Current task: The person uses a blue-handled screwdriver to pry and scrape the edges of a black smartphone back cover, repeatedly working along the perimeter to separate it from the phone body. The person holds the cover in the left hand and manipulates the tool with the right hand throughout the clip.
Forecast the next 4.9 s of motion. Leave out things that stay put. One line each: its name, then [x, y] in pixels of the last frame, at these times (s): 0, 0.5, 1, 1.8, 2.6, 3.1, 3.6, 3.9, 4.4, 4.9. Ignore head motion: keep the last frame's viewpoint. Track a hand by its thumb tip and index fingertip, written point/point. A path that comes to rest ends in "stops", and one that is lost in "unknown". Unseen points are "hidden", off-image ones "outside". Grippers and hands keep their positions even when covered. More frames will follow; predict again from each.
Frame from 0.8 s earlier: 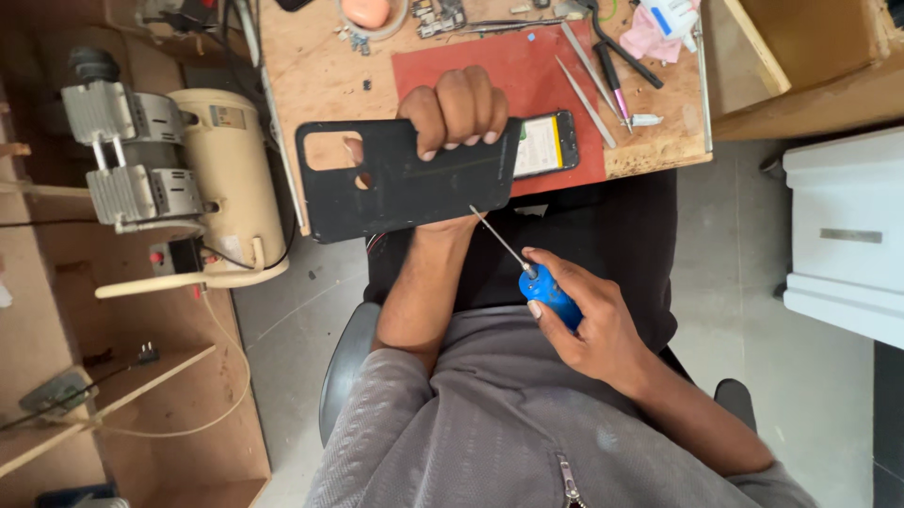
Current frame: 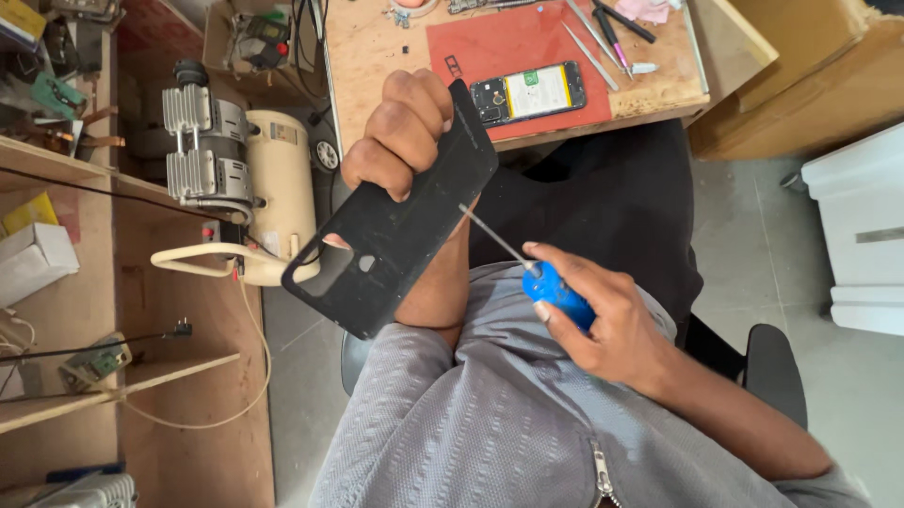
black phone back cover: [395, 226] [396, 246] [392, 261] [395, 265] [398, 260] [415, 245] [418, 241] [419, 242] [430, 237] [428, 234]
blue-handled screwdriver: [548, 286] [546, 293] [546, 291] [550, 287] [548, 294] [538, 313] [539, 312] [538, 315] stops
left hand: [375, 215]/[411, 190] [418, 224]/[410, 212] [393, 236]/[412, 211] [429, 236]/[416, 221] [399, 258]/[419, 219] [427, 251]/[430, 208] [405, 262]/[432, 207] [416, 256]/[433, 206] [445, 246]/[440, 204] [468, 224]/[439, 197]
right hand: [544, 306]/[537, 246] [540, 312]/[534, 252] [543, 312]/[536, 252] [546, 309]/[538, 249] [546, 317]/[536, 256] [537, 338]/[525, 275] [537, 337]/[526, 274] [538, 341]/[526, 278] stops

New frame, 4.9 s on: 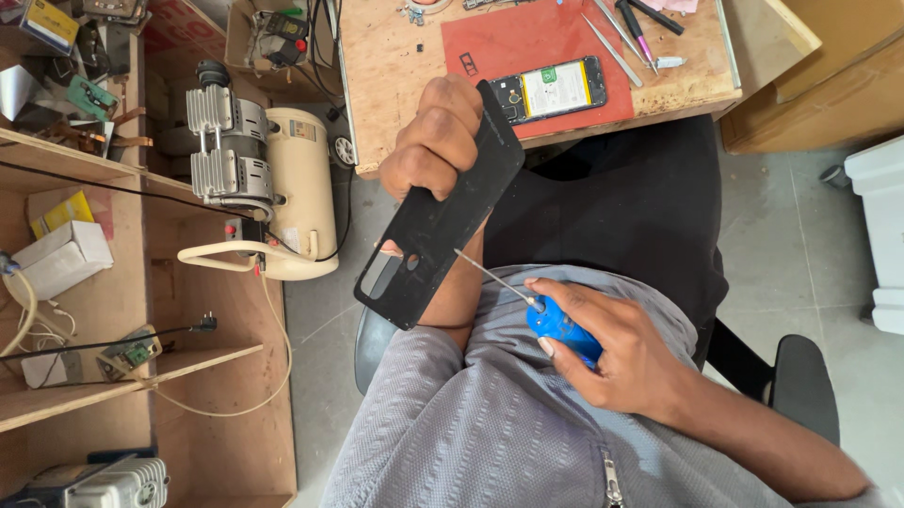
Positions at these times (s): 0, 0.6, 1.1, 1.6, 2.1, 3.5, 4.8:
blue-handled screwdriver: [551, 320] [553, 322] [552, 321] [553, 321] [554, 324] [566, 310] [577, 290]
left hand: [477, 200]/[452, 186] [463, 212]/[455, 188] [456, 212]/[457, 188] [449, 216]/[458, 184] [459, 209]/[460, 184] [445, 218]/[457, 188] [412, 205]/[444, 188]
right hand: [552, 346]/[536, 282] [554, 348]/[538, 285] [556, 349]/[539, 286] [555, 350]/[539, 285] [556, 350]/[540, 286] [563, 336]/[551, 274] [569, 313]/[564, 250]

